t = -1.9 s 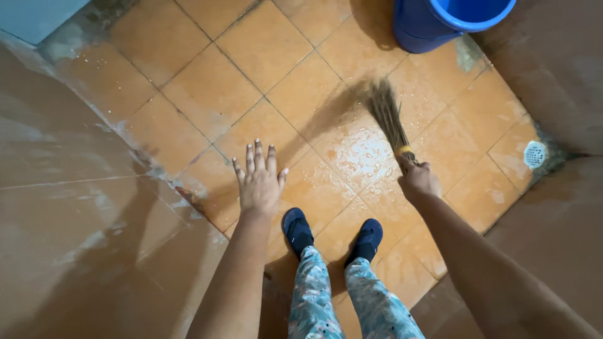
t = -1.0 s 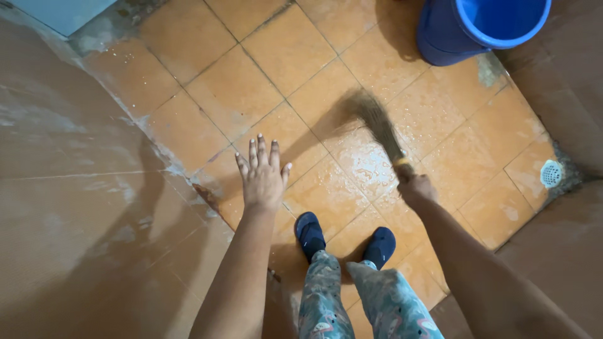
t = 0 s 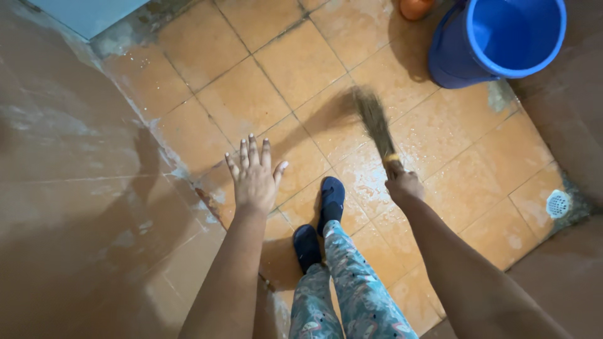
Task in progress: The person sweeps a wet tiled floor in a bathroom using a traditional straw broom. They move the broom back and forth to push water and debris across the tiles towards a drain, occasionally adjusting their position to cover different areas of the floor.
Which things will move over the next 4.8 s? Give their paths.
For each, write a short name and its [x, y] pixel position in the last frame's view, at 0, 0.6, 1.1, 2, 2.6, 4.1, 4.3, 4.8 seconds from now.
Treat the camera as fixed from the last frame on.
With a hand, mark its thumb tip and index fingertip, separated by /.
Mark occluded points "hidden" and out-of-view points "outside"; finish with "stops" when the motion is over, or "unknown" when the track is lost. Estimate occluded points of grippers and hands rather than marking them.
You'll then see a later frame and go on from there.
straw broom with yellow band: [382, 135] [283, 181] [370, 105] [373, 107] [275, 156] [355, 87] [263, 97] [359, 115]
left hand: [286, 162]/[264, 139] [289, 155]/[268, 132] [289, 156]/[267, 133] [288, 148]/[266, 124] [284, 147]/[264, 121] [285, 143]/[265, 115] stops
right hand: [387, 184]/[390, 164] [305, 200]/[286, 190] [371, 159]/[373, 136] [372, 152]/[377, 136] [310, 190]/[296, 175] [349, 149]/[359, 126] [301, 161]/[286, 136] [369, 161]/[379, 149]

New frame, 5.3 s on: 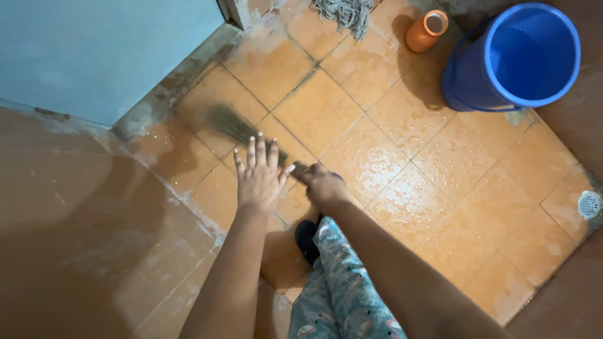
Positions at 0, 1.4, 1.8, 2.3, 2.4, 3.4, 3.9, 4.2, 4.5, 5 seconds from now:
straw broom with yellow band: [256, 143] [331, 126] [361, 96] [293, 149] [322, 134] [390, 118] [307, 108] [352, 134] [416, 148] [321, 136]
left hand: [294, 166]/[274, 138] [294, 151]/[276, 125] [301, 149]/[281, 124] [302, 147]/[282, 123] [300, 148]/[279, 123] [308, 142]/[289, 118] [325, 138]/[308, 112] [328, 141]/[313, 113] stops
right hand: [311, 188]/[291, 172] [365, 174]/[356, 160] [362, 160]/[363, 143] [343, 187]/[326, 179] [363, 180]/[352, 167] [393, 166]/[401, 155] [334, 171]/[323, 149] [373, 193]/[367, 178] [391, 190]/[403, 175] [343, 188]/[335, 169]

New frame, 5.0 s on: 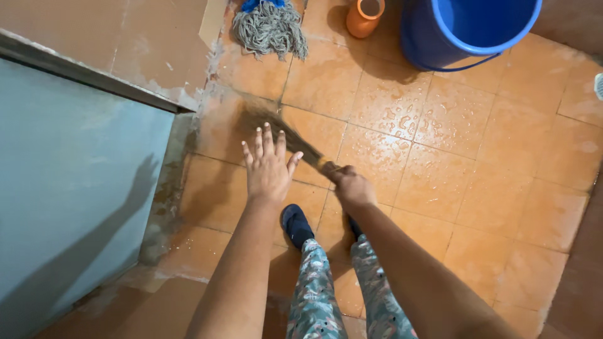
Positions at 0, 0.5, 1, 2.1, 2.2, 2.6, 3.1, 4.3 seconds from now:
straw broom with yellow band: [300, 147] [419, 124] [329, 143] [376, 155] [417, 163] [350, 129] [374, 155] [463, 157]
left hand: [300, 154]/[280, 132] [299, 152]/[277, 128] [303, 148]/[283, 122] [309, 145]/[295, 114] [310, 145]/[295, 115] [319, 142]/[305, 110] [321, 138]/[307, 108] [323, 130]/[309, 100]
right hand: [342, 186]/[327, 170] [405, 164]/[412, 150] [355, 191]/[353, 179] [390, 203]/[400, 205] [414, 198]/[428, 202] [351, 180]/[355, 164] [400, 196]/[405, 201] [449, 182]/[456, 177]

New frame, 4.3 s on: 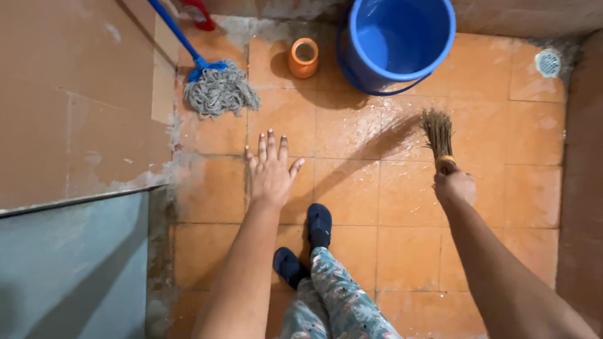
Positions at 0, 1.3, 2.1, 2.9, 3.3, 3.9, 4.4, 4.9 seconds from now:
straw broom with yellow band: [442, 147] [308, 114] [362, 148] [329, 133] [341, 129] [364, 166] [344, 174] [420, 179]
left hand: [302, 161]/[282, 137] [238, 117]/[222, 84] [241, 118]/[229, 85] [266, 125]/[259, 94] [271, 123]/[266, 92] [310, 134]/[310, 103] [351, 151]/[353, 120] [366, 159]/[370, 130]
right hand: [436, 174]/[442, 167] [315, 142]/[322, 137] [353, 167]/[357, 163] [334, 166]/[339, 163] [337, 160]/[348, 165] [370, 196]/[370, 189] [372, 197]/[366, 189] [436, 210]/[436, 202]

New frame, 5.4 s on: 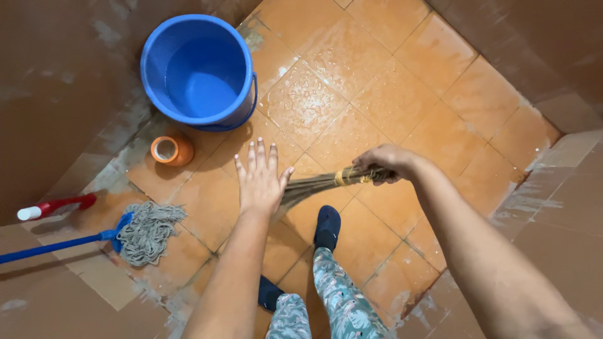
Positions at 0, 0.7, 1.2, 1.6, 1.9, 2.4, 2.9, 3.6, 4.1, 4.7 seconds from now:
straw broom with yellow band: [322, 183] [362, 107] [372, 137] [448, 137] [439, 228] [319, 140] [424, 218] [406, 131] [395, 178] [460, 181]
left hand: [291, 169]/[271, 144] [299, 162]/[281, 135] [303, 156]/[290, 128] [306, 151]/[299, 121] [303, 149]/[299, 118] [305, 153]/[302, 123] [313, 152]/[314, 121] [343, 146]/[342, 114] [363, 142]/[361, 112] [375, 140]/[374, 110]
right hand: [362, 164]/[356, 165] [400, 119]/[393, 113] [405, 137]/[401, 133] [430, 189]/[442, 189] [413, 235]/[410, 236] [322, 177]/[329, 164] [388, 227]/[411, 227] [378, 168]/[389, 163] [375, 200]/[381, 194] [431, 203]/[448, 200]

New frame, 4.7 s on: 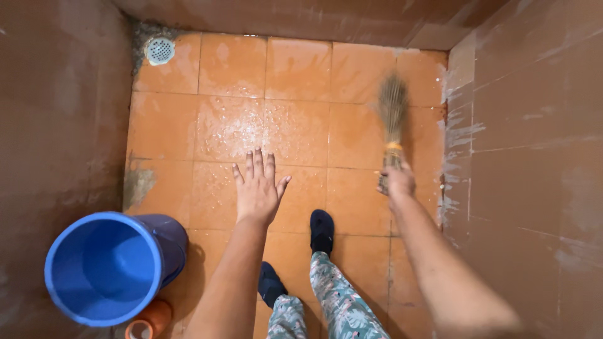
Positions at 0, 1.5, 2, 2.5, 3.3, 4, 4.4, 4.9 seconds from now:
straw broom with yellow band: [393, 133] [298, 141] [391, 168] [317, 124] [305, 129] [343, 153] [289, 116] [369, 151]
left hand: [288, 176]/[268, 152] [305, 156]/[284, 131] [312, 154]/[292, 128] [301, 151]/[279, 126] [300, 151]/[279, 125] [293, 153]/[271, 129] stops
right hand: [385, 171]/[398, 155] [323, 169]/[319, 152] [366, 189]/[380, 182] [324, 162]/[332, 144] [315, 155]/[314, 148] [337, 173]/[339, 167] [311, 149]/[316, 130] [359, 170]/[361, 169]

